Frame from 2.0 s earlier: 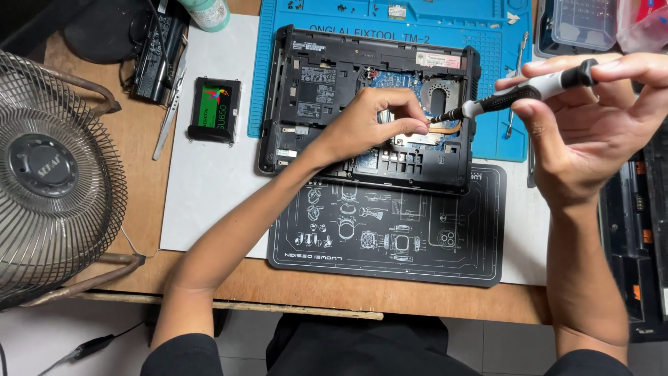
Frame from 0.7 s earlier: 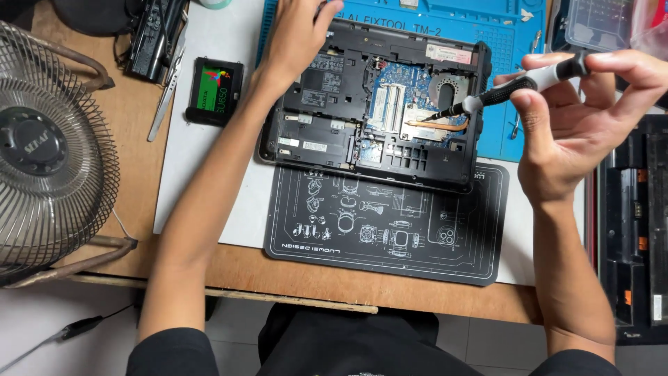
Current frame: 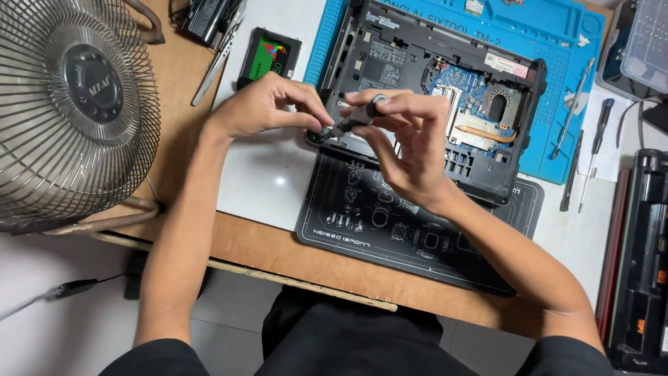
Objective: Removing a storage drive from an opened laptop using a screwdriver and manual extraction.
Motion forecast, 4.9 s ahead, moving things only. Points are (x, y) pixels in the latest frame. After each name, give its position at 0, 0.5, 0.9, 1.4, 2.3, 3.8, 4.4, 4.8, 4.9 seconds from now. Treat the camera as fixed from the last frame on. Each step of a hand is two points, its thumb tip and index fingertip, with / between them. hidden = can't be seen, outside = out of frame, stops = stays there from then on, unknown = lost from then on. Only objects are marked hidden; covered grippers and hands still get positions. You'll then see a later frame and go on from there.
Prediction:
black and white precision screwdriver: (352, 119) (338, 107) (328, 106) (324, 104) (326, 112) (326, 111) (315, 123) (319, 122) (325, 116)
left hand: (322, 128)/(332, 122) (319, 133)/(327, 128) (317, 136)/(324, 132) (313, 137)/(313, 138) (314, 136)/(315, 138) (316, 133)/(318, 134) (307, 106)/(311, 113) (314, 130)/(316, 133) (315, 132)/(320, 132)
right hand: (364, 131)/(391, 107) (340, 119)/(356, 94) (329, 113)/(341, 90) (325, 114)/(333, 88) (323, 123)/(334, 100) (322, 123)/(336, 102) (313, 136)/(317, 118) (311, 133)/(327, 116) (312, 128)/(329, 111)

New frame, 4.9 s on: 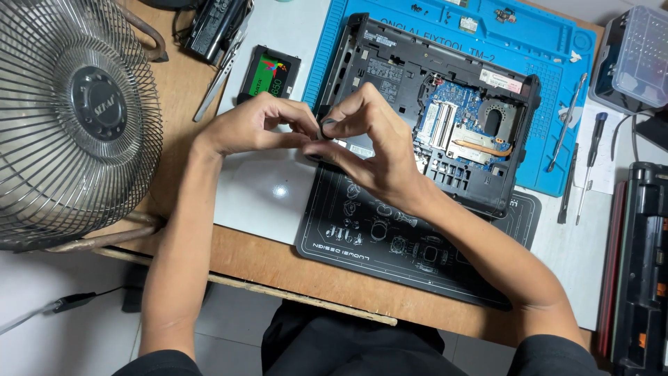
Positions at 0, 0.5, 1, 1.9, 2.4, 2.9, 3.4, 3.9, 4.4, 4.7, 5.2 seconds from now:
black and white precision screwdriver: (325, 133) (316, 130) (314, 128) (316, 127) (318, 131) (317, 127) (316, 122) (310, 120) (288, 93) (249, 65) (280, 75)
left hand: (315, 147)/(320, 146) (322, 159)/(331, 141) (316, 157)/(323, 145) (320, 160)/(321, 143) (324, 161)/(323, 146) (325, 161)/(330, 142) (316, 156)/(322, 145) (314, 148)/(318, 139) (309, 137)/(312, 127) (295, 101)/(295, 91) (320, 92)/(322, 83)
right hand: (313, 145)/(329, 129) (303, 143)/(319, 128) (309, 139)/(320, 125) (316, 132)/(322, 113) (312, 143)/(319, 123) (314, 141)/(322, 122) (314, 132)/(316, 108) (314, 138)/(309, 97) (358, 85)/(360, 46) (344, 110)/(335, 93) (351, 97)/(353, 97)

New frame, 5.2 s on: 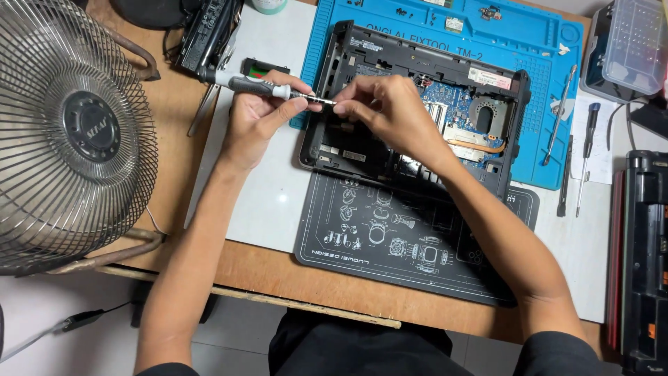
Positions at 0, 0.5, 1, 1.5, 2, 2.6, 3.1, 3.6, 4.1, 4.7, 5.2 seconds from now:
black and white precision screwdriver: (265, 89) (255, 81) (249, 76) (271, 78) (285, 82) (348, 131) (366, 107) (374, 103) (378, 117) stops
left hand: (306, 102)/(307, 94) (295, 91)/(304, 88) (288, 88)/(294, 83) (303, 97)/(308, 91) (311, 103)/(318, 95) (325, 116)/(328, 99) (316, 105)/(320, 97) (325, 111)/(319, 108) (329, 115)/(326, 105) (331, 115)/(330, 100) (339, 123)/(340, 112)
right hand: (338, 105)/(340, 104) (410, 11)/(417, 9) (412, 5)/(411, 7) (381, 26)/(387, 34) (414, 58)/(420, 50) (366, 168)/(335, 117) (376, 122)/(371, 102) (386, 114)/(389, 91) (382, 129)/(389, 116) (395, 116)/(402, 105) (384, 120)/(386, 115)

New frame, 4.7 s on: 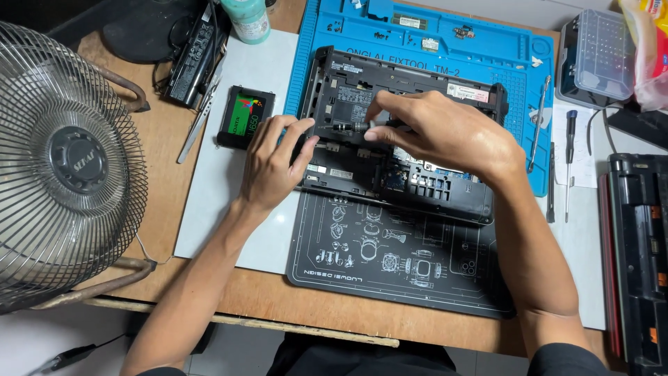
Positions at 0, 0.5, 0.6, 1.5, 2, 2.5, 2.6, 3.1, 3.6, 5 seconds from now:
black and white precision screwdriver: (361, 136) (359, 138) (360, 138) (360, 137) (359, 136) (358, 139) (357, 140) (358, 139) (357, 141) (546, 140)
left hand: (314, 137)/(311, 123) (321, 145)/(321, 133) (319, 144)/(324, 136) (317, 143)/(322, 138) (316, 142)/(322, 137) (321, 144)/(324, 139) (321, 144)/(324, 139) (321, 144)/(325, 140) (322, 147)/(325, 142) (340, 161)/(335, 160)
right hand: (373, 135)/(380, 125) (362, 140)/(365, 135) (362, 141)/(364, 137) (366, 141)/(366, 137) (365, 142)/(364, 136) (362, 144)/(359, 135) (362, 145)/(359, 135) (361, 145)/(359, 137) (360, 151)/(359, 136) (525, 142)/(600, 118)

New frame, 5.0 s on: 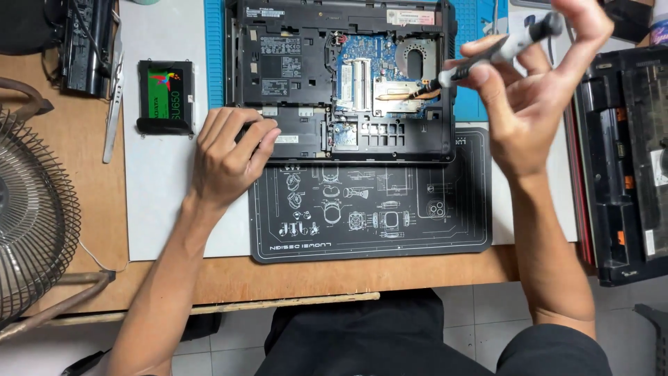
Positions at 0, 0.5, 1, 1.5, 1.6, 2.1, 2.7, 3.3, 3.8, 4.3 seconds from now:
black and white precision screwdriver: (484, 60) (440, 95) (442, 102) (422, 92) (421, 92) (431, 86) (424, 92) stops
right hand: (465, 66)/(538, 19) (441, 103)/(482, 89) (428, 106)/(488, 87) (432, 89)/(462, 70) (429, 92)/(459, 67) (449, 89)/(479, 57) (440, 103)/(458, 74) (435, 103)/(452, 78) (432, 100)/(449, 72) (434, 97)/(452, 74)

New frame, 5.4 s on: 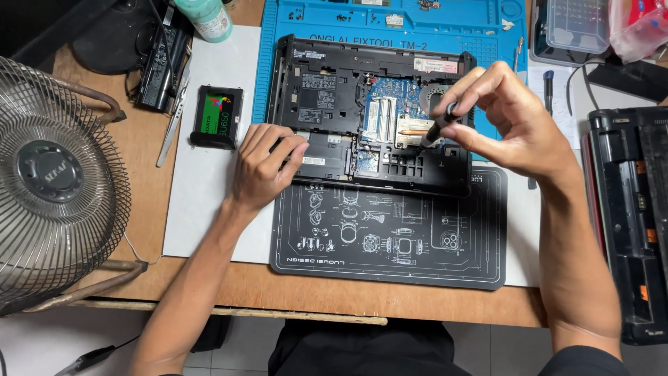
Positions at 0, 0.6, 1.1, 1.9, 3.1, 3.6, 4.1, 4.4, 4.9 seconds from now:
black and white precision screwdriver: (437, 128) (443, 129) (488, 108) (505, 83) (536, 83) (519, 78) (530, 33) (519, 28) (502, 14)
left hand: (305, 143)/(302, 144) (368, 158)/(363, 154) (423, 145)/(425, 140) (318, 12)/(330, 14) unknown
right hand: (449, 133)/(465, 112) (459, 129)/(476, 107) (503, 104)/(554, 81) (521, 74)/(576, 57) (543, 42)/(564, 30) (540, 29)/(553, 22) (572, 6)/(596, 9) (554, 3)/(572, 9) outside

